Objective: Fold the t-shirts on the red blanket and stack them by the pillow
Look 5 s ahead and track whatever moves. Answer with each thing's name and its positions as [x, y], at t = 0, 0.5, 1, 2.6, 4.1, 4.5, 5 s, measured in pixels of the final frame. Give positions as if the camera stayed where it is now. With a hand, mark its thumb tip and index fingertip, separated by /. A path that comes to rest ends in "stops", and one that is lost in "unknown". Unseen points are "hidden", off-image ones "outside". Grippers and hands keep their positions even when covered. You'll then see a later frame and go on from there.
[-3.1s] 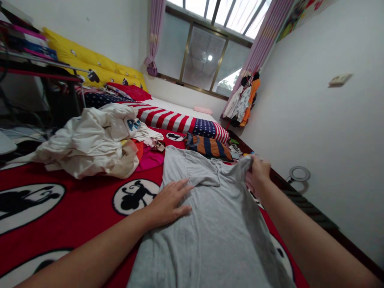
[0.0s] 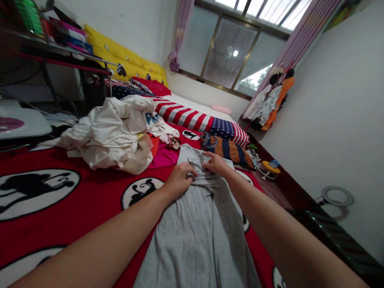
light grey t-shirt: [199, 216] [199, 216] [198, 227] outside [214, 229] [214, 225] [211, 223]
right hand: [204, 164]/[203, 157] [200, 161]/[200, 158] [204, 164]/[204, 158] outside [206, 172]/[203, 175] [221, 155]/[220, 158] [218, 144]/[217, 144]

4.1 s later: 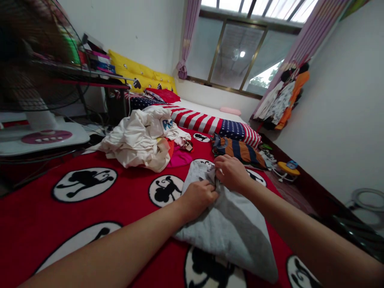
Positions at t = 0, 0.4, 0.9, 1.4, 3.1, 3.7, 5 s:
light grey t-shirt: [227, 220] [226, 215] [223, 215] [221, 216] [224, 211] [215, 210] [225, 214]
left hand: [213, 197]/[212, 198] [206, 188]/[218, 179] [204, 182]/[209, 165] [202, 183]/[202, 173] unknown
right hand: [217, 170]/[215, 172] [231, 155]/[230, 157] [227, 144]/[227, 144] [241, 155]/[247, 148] [258, 190]/[253, 183] [251, 189]/[251, 179] [268, 271]/[265, 250]

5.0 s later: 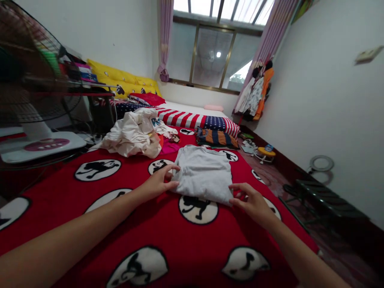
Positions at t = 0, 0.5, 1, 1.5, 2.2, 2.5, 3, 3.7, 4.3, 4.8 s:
light grey t-shirt: [203, 174] [199, 190] [195, 204] [200, 187] [202, 185] [197, 193] [193, 198] [196, 207] [199, 197] hidden
left hand: [181, 184]/[179, 172] [166, 201]/[169, 198] [175, 165]/[172, 167] [182, 156]/[181, 155] [179, 151]/[178, 150] [182, 153]/[176, 154] [179, 156]/[178, 149] [180, 164]/[180, 155] [171, 159]/[174, 155] [169, 160]/[175, 156]
right hand: [230, 198]/[229, 189] [244, 223]/[243, 227] [205, 179]/[204, 182] [175, 186]/[173, 184] [182, 179]/[178, 176] [219, 157]/[220, 157] [216, 164]/[215, 161] [212, 165]/[216, 161] [182, 225]/[177, 215] unknown

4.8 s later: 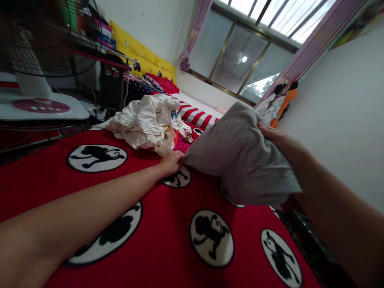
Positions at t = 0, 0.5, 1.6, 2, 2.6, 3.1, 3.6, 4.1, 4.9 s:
left hand: [181, 163]/[188, 160] [183, 163]/[188, 157] [197, 174]/[193, 170] [215, 217]/[217, 219] [215, 203]/[232, 195] [215, 199]/[213, 192] [204, 199]/[205, 197] [214, 190]/[213, 191] [224, 174]/[220, 165]

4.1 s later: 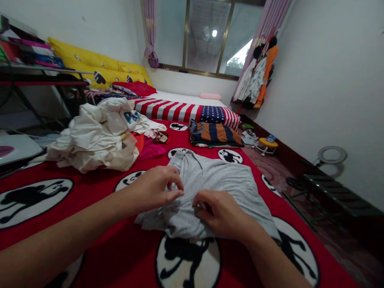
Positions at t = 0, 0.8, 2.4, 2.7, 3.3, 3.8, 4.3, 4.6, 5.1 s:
light grey t-shirt: [207, 190] [207, 200] [209, 94] [215, 132] stops
white t-shirt with blue print: [93, 136] [93, 136] [93, 136] [93, 136] [93, 136] [93, 136] [93, 136] [98, 133] [91, 119]
left hand: [183, 193]/[185, 194] [206, 165]/[203, 156] [169, 160]/[170, 152] [169, 160]/[170, 152] [167, 160]/[169, 153] [166, 161]/[170, 154] [123, 127]/[129, 109] [99, 138]/[94, 131] [108, 102]/[117, 107]
right hand: [202, 213]/[195, 209] [227, 178]/[232, 167] [231, 61]/[236, 60] [235, 123]/[247, 117] [165, 189]/[160, 182] [168, 187]/[162, 189] [168, 191]/[161, 192] [168, 189]/[161, 192] [180, 176]/[176, 175]

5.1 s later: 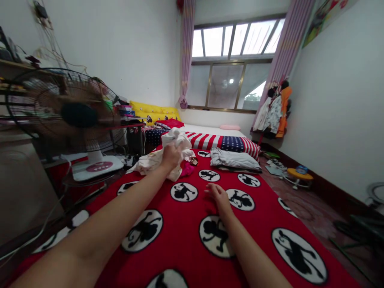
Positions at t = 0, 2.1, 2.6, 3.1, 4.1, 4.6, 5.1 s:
white t-shirt with blue print: [174, 150] hidden [251, 192] [245, 188] [221, 197] [228, 191] [222, 194]
white t-shirt with teal lettering: hidden [202, 179] [202, 175] [177, 158] stops
left hand: [181, 143]/[181, 144] [202, 193]/[201, 170] [194, 168]/[196, 158] [176, 165]/[176, 156] [192, 175]/[190, 171] [193, 177]/[194, 169] [197, 193]/[198, 185]

